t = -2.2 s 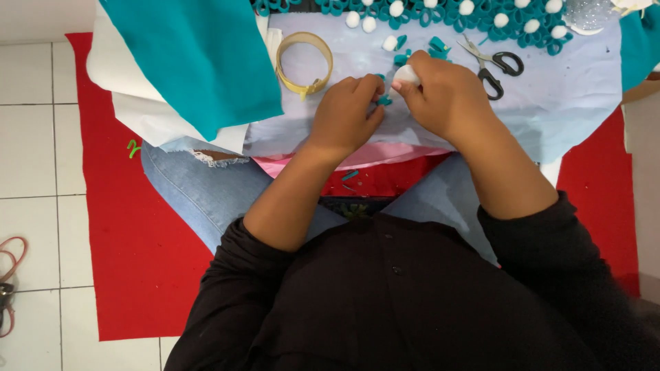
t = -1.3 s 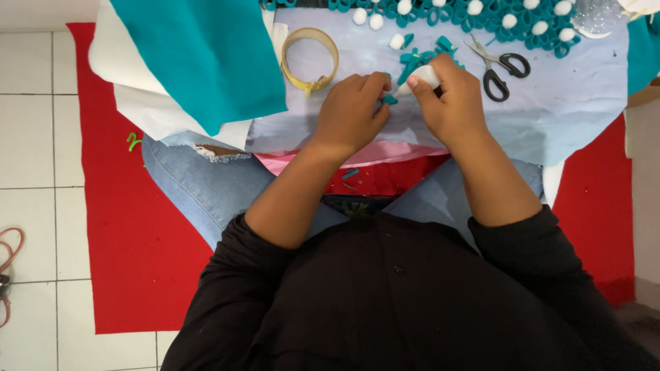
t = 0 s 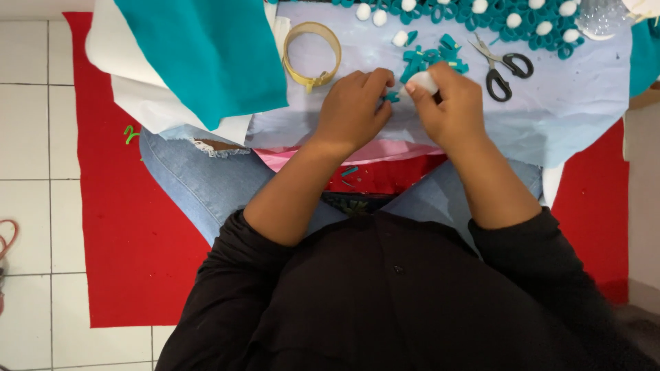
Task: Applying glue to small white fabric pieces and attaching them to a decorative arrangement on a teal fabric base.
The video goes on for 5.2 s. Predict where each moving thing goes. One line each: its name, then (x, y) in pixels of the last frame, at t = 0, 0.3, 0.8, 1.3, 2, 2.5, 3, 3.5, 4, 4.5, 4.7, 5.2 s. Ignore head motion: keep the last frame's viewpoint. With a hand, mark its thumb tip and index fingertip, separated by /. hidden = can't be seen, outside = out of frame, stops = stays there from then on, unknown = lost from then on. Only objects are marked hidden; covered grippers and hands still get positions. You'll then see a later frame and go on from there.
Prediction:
small white glue bottle: (421, 83) (451, 80) (447, 105) (429, 121) (412, 93) (413, 109) (418, 114) (419, 114) (426, 119) (431, 136) (430, 131) (427, 107)
black-handled scissors: (497, 64) (497, 64) (497, 64) (497, 64) (505, 63) (542, 100) (518, 131) (514, 130) (519, 117) (522, 122) (518, 119) (511, 102)
left hand: (383, 102)/(388, 85) (384, 99)/(389, 90) (382, 84)/(386, 80) (431, 127)/(432, 109) (406, 104)/(409, 90) (403, 114)/(415, 98) (410, 116)/(419, 101) (410, 118)/(418, 102) (410, 125)/(423, 112) (419, 140)/(430, 133) (410, 137)/(427, 123) (404, 113)/(416, 100)
right hand: (412, 81)/(432, 92) (457, 75)/(458, 80) (449, 112)/(450, 106) (421, 132)/(427, 114) (497, 86)/(518, 78) (579, 107)/(569, 109) (560, 148)/(547, 149) (549, 148)/(536, 148) (557, 129)/(540, 134) (562, 131)/(549, 129) (558, 122)/(547, 126) (544, 105)/(534, 107)

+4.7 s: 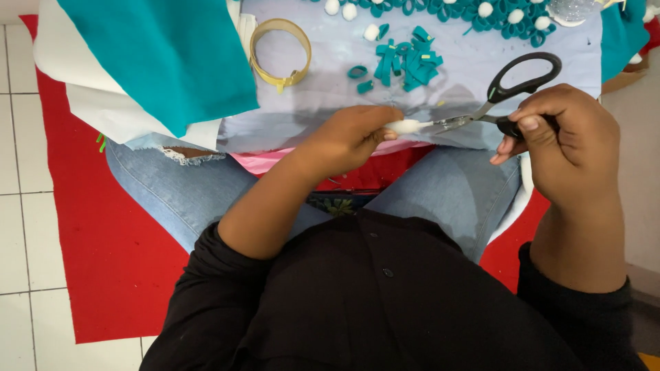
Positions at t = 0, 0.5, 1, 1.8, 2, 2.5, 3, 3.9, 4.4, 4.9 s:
small white glue bottle: (404, 127) (400, 102) (395, 103) (389, 121) (389, 123) (391, 119) (404, 108) (393, 96) (390, 89) (392, 86)
black-handled scissors: (489, 111) (482, 94) (523, 85) (499, 63) (489, 61) (482, 64) stops
left hand: (385, 134)/(401, 119) (378, 109)/(389, 95) (383, 112)/(393, 97) (382, 122)/(398, 107) (382, 122)/(396, 108) (390, 119)/(401, 106) (355, 94)/(363, 79) (350, 85)/(345, 92) stops
right hand: (527, 114)/(517, 117) (514, 97)/(505, 98) (559, 93)/(554, 94) (516, 76)/(520, 68) (505, 78)/(502, 72) (411, 121)/(425, 104) (404, 118)/(409, 110) (401, 103)/(401, 90) (402, 94)/(400, 78) (398, 86)/(408, 77)

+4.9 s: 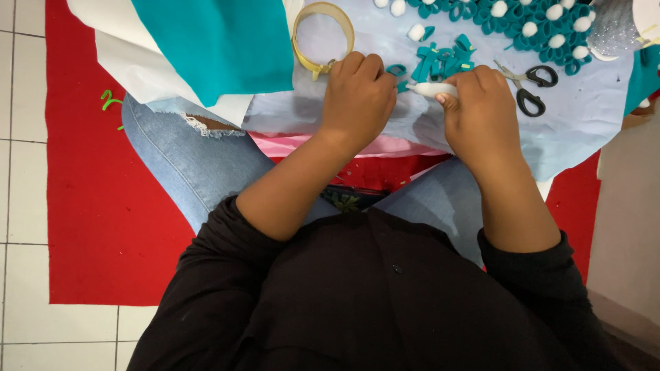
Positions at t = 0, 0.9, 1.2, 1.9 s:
small white glue bottle: (434, 91) (445, 103) (435, 91) (428, 82)
right hand: (441, 91)/(451, 84) (445, 108)/(450, 101) (436, 93)/(441, 87) (425, 83)/(431, 80)

